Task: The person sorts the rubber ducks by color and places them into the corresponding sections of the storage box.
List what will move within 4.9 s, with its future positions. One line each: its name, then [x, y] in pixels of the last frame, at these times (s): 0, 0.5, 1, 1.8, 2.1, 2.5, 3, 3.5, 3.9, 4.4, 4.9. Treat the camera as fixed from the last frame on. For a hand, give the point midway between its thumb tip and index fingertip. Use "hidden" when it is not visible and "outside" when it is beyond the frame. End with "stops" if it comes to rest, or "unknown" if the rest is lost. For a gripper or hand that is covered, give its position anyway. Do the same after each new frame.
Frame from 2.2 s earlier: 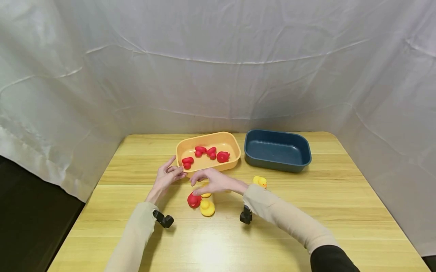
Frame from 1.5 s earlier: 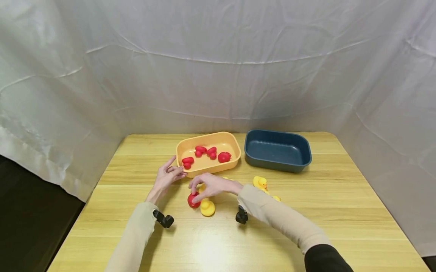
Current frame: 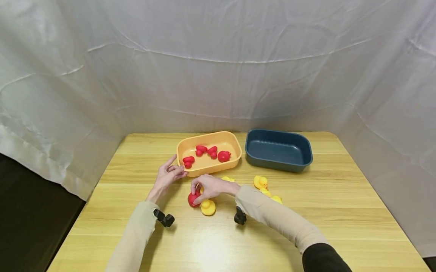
red rubber duck: [193, 199] [193, 194] [193, 185] [197, 166] [200, 161] [203, 159] [205, 158] [196, 164] stops
right hand: [195, 199] [194, 194] [194, 185] [198, 165] [202, 160] [204, 157] [205, 156] [207, 155] [207, 156] [209, 156] [215, 156]

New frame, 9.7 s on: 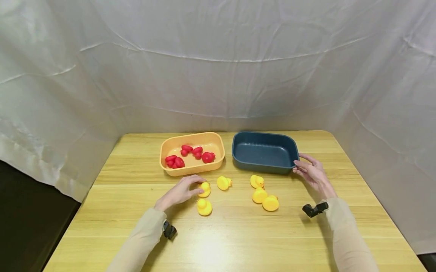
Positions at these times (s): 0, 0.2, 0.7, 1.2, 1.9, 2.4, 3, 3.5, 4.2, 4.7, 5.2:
yellow rubber duck: [204, 190] [204, 188] [205, 182] [204, 176] [214, 164] [222, 157] [237, 151] [244, 147] [248, 145] [256, 156] [256, 156]
left hand: [207, 187] [206, 186] [206, 181] [205, 171] [216, 161] [223, 154] [238, 148] [246, 144] [250, 141] [246, 139] [243, 143]

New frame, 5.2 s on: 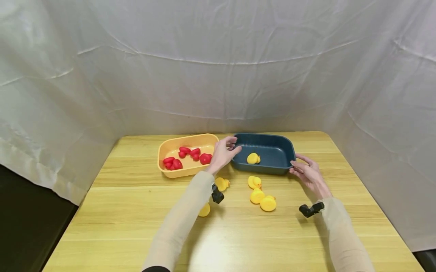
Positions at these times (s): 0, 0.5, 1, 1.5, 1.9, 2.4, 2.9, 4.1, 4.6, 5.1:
yellow rubber duck: [221, 184] [221, 184] [221, 184] [221, 184] [221, 184] [222, 184] [222, 185] [224, 175] [225, 167] [228, 158]
left hand: [241, 144] [238, 150] [233, 161] [227, 174] [226, 179] [227, 184] [226, 187] [227, 175] [229, 166] [232, 157]

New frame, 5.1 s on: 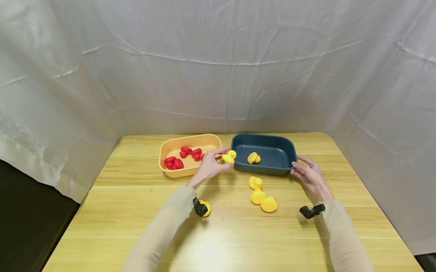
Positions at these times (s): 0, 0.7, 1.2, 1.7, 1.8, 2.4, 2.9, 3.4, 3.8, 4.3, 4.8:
yellow rubber duck: [229, 157] [237, 150] [241, 145] [243, 141] [243, 142] [245, 142] [250, 148] stops
left hand: [233, 157] [241, 149] [245, 143] [246, 141] [246, 141] [248, 139] [243, 141] [239, 150] [235, 162] [225, 176] [213, 188]

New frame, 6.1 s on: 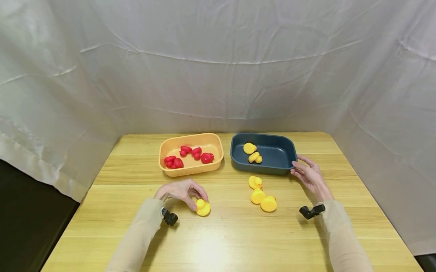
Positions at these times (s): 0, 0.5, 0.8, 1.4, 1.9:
yellow rubber duck: [203, 208] [204, 207] [204, 204] [206, 196] [208, 184]
left hand: [203, 204] [203, 204] [204, 202] [205, 196] [207, 185]

